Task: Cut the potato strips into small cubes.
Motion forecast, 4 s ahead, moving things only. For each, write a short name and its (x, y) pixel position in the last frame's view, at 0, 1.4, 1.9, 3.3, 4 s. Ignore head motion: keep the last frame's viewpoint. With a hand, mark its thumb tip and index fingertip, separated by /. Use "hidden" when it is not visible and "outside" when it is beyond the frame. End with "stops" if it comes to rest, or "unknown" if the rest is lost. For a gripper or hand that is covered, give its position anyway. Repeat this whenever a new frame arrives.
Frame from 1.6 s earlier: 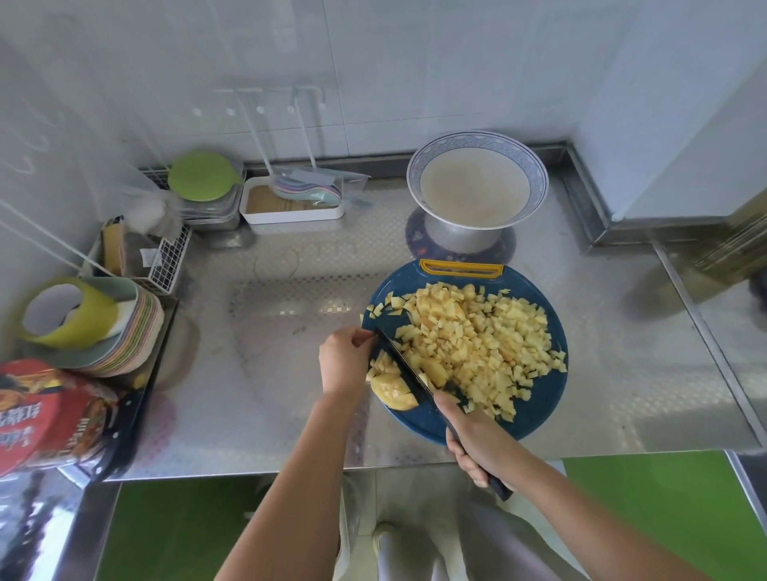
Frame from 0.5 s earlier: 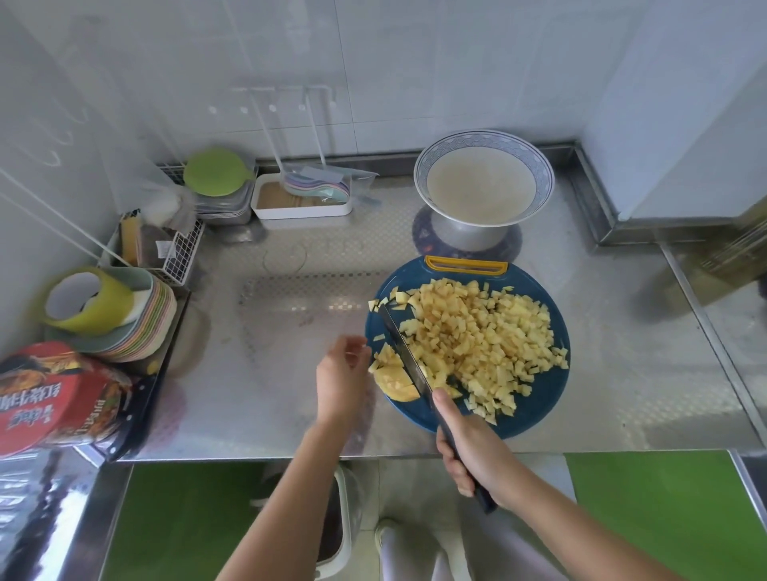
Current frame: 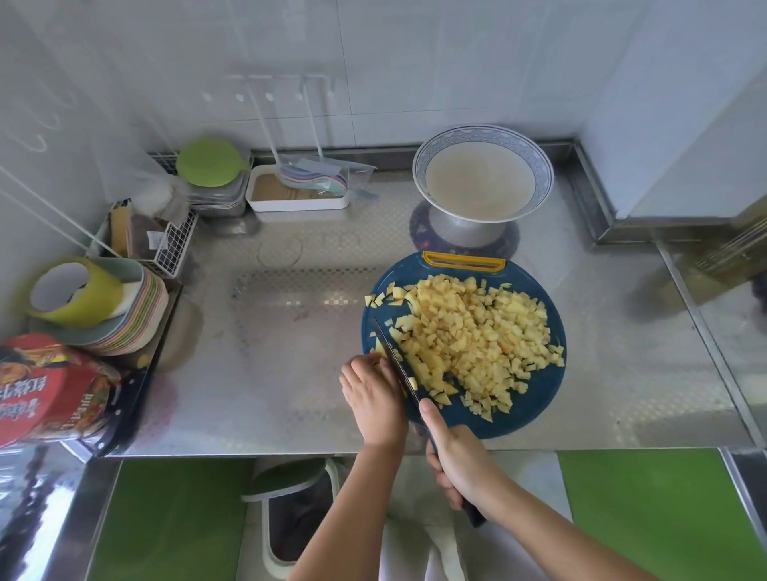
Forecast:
black kitchen knife: (418, 407) (405, 379) (431, 377) (427, 407) (422, 406)
left hand: (378, 360)/(375, 362) (380, 363)/(379, 369) (367, 344)/(369, 340) (387, 370)/(379, 362) (384, 379)/(378, 377)
right hand: (421, 400)/(448, 458) (408, 373)/(423, 427) (431, 370)/(455, 427) (430, 406)/(457, 464) (422, 401)/(459, 443)

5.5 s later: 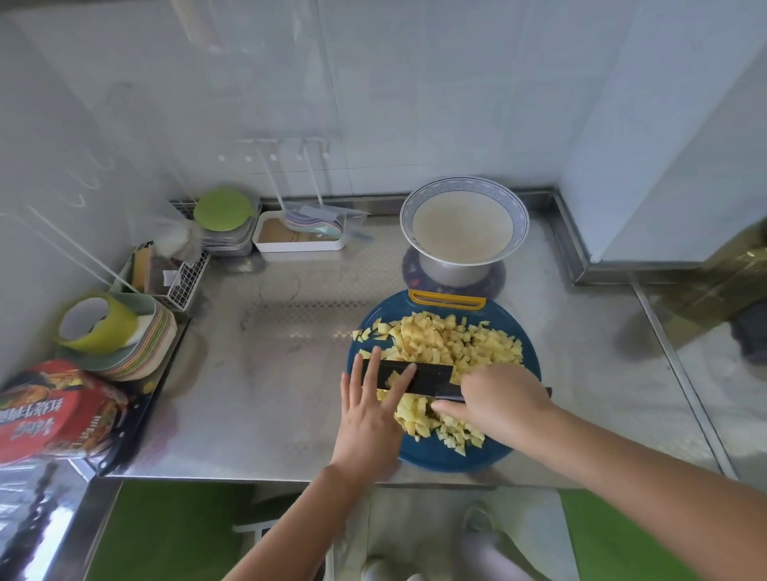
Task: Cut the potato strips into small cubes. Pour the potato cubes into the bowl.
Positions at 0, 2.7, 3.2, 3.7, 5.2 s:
black kitchen knife: (449, 383) (581, 366) stops
round blue cutting board with orange handle: (443, 379) hidden hidden (434, 371) (432, 250)
pile of chopped yellow potato: (446, 363) hidden hidden (433, 365) (434, 242)

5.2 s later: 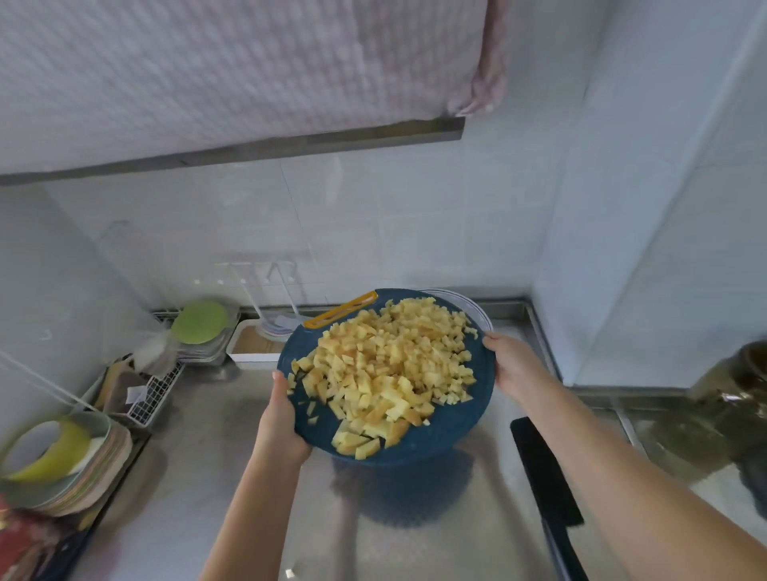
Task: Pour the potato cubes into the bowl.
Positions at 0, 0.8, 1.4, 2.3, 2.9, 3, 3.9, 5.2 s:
black kitchen knife: (555, 509) (560, 515) (503, 404) (496, 392) (512, 355) (516, 366) (511, 352) (463, 351)
round blue cutting board with orange handle: (386, 375) (379, 366) (368, 360) (360, 349) (359, 350) (359, 350) (359, 356) (360, 370)
pile of chopped yellow potato: (386, 368) (387, 364) (373, 355) (365, 345) (365, 346) (365, 346) (359, 351) (357, 364)
left hand: (282, 369)/(319, 377) (293, 370)/(313, 380) (281, 363)/(302, 378) (284, 354)/(304, 368) (282, 358)/(301, 372) (283, 357)/(302, 370) (278, 356)/(298, 369) (276, 362)/(298, 378)
right hand: (482, 345)/(467, 338) (544, 520)/(569, 534) (516, 414)/(529, 440) (509, 387)/(528, 408) (525, 356)/(543, 380) (527, 365)/(543, 389) (523, 350)/(540, 374) (466, 345)/(475, 362)

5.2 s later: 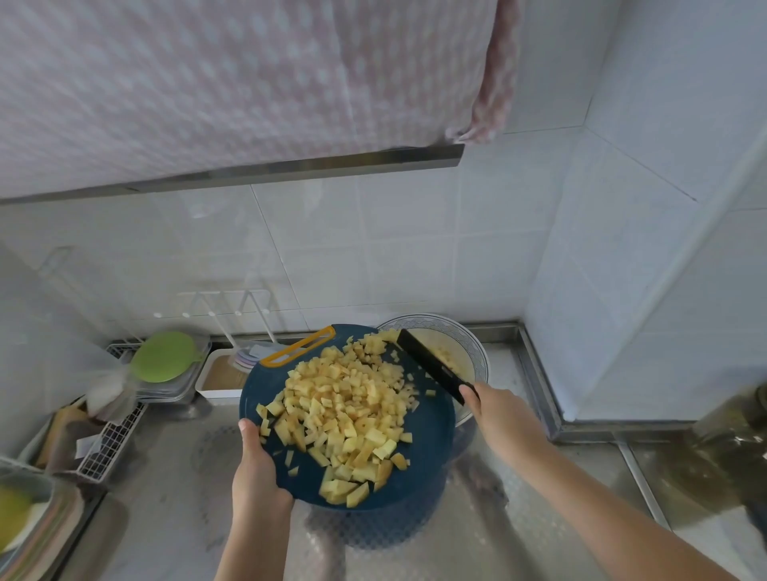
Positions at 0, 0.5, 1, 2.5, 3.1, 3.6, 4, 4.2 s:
black kitchen knife: (458, 386) (439, 377) (408, 423) (471, 377) (382, 381) (359, 407) (355, 420) (361, 421)
round blue cutting board with orange handle: (346, 416) (346, 411) (362, 408) (327, 424) (352, 426) (365, 427) (355, 441) (356, 442)
pile of chopped yellow potato: (343, 409) (342, 407) (358, 405) (335, 413) (348, 424) (363, 421) (350, 439) (353, 440)
left hand: (250, 414)/(276, 429) (248, 412)/(273, 426) (271, 409)/(295, 423) (227, 433)/(260, 443) (253, 423)/(285, 437) (265, 424)/(294, 438) (251, 439)/(284, 454) (253, 439)/(284, 453)
right hand: (463, 384)/(472, 401) (447, 375)/(458, 402) (414, 421)/(434, 433) (477, 373)/(486, 378) (384, 377)/(402, 402) (365, 395)/(379, 415) (361, 411)/(376, 427) (367, 411)/(380, 428)

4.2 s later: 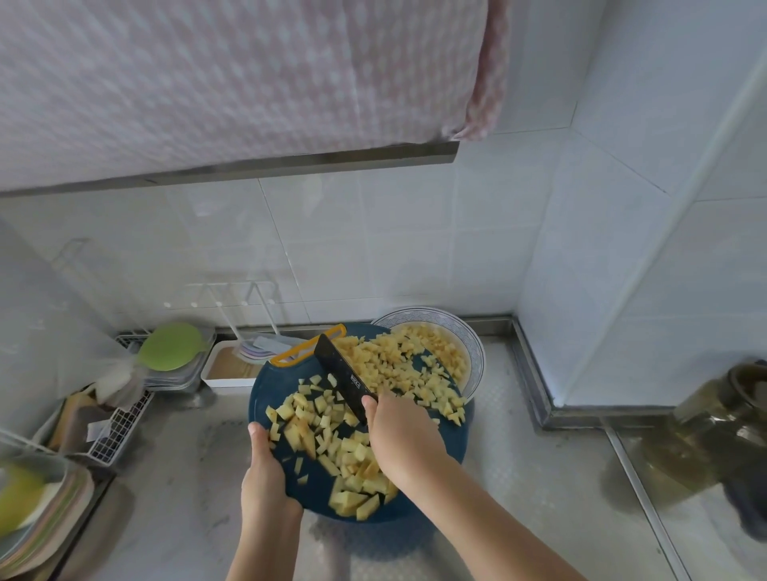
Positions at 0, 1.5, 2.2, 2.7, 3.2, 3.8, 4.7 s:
black kitchen knife: (362, 401) (407, 369) (439, 332) (436, 382) (458, 349) (395, 430) (419, 400)
round blue cutting board with orange handle: (357, 422) (355, 417) (335, 400) (336, 388) (324, 387) (361, 374) (346, 383)
pile of chopped yellow potato: (355, 419) (355, 428) (345, 407) (351, 395) (337, 391) (361, 380) (367, 366)
left hand: (261, 417)/(289, 432) (263, 409)/(289, 424) (238, 402)/(264, 414) (247, 398)/(271, 408) (232, 398)/(256, 409) (273, 387)/(301, 400) (255, 408)/(279, 414)
right hand: (369, 391)/(380, 408) (410, 361)/(421, 378) (445, 325)/(451, 352) (446, 372)/(460, 400) (464, 344)/(476, 363) (402, 416)/(429, 443) (423, 390)/(440, 404)

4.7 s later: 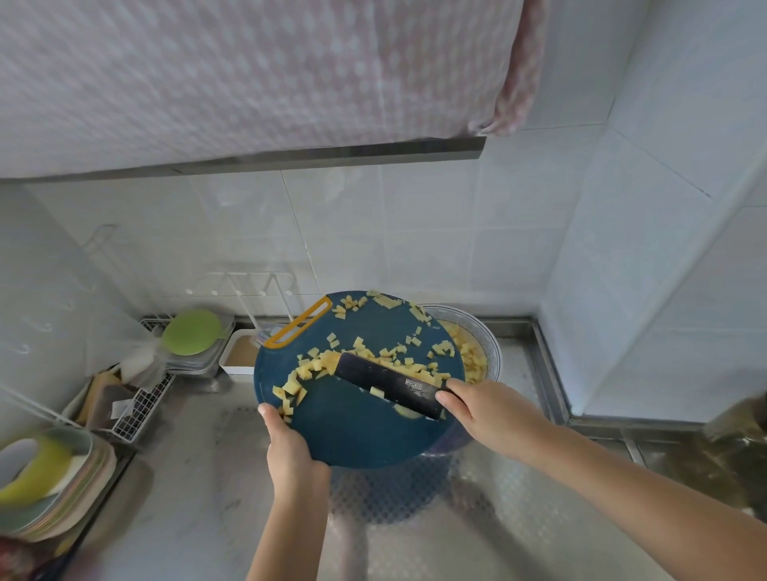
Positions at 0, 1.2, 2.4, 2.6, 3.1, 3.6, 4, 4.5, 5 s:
black kitchen knife: (431, 400) (463, 346) (375, 400) (390, 380) (403, 358) (447, 362) (432, 337) (355, 391) (442, 375)
round blue cutting board with orange handle: (360, 379) (344, 380) (379, 383) (374, 393) (362, 410) (345, 406) (331, 378) (360, 352) (342, 345)
pile of chopped yellow potato: (381, 365) (316, 357) (362, 353) (384, 351) (447, 363) stops
left hand: (269, 398)/(292, 406) (246, 398)/(273, 406) (282, 394)/(311, 409) (277, 399)/(301, 409) (260, 409)/(290, 419) (244, 404)/(278, 413) (238, 390)/(267, 400) (285, 373)/(326, 383) (275, 380)/(303, 381)
right hand: (437, 390)/(453, 406) (470, 345)/(482, 370) (385, 386)/(395, 404) (397, 369)/(405, 386) (410, 351)/(420, 364) (455, 356)/(455, 378) (443, 329)/(442, 362) (367, 375)/(375, 412) (450, 371)/(444, 393)

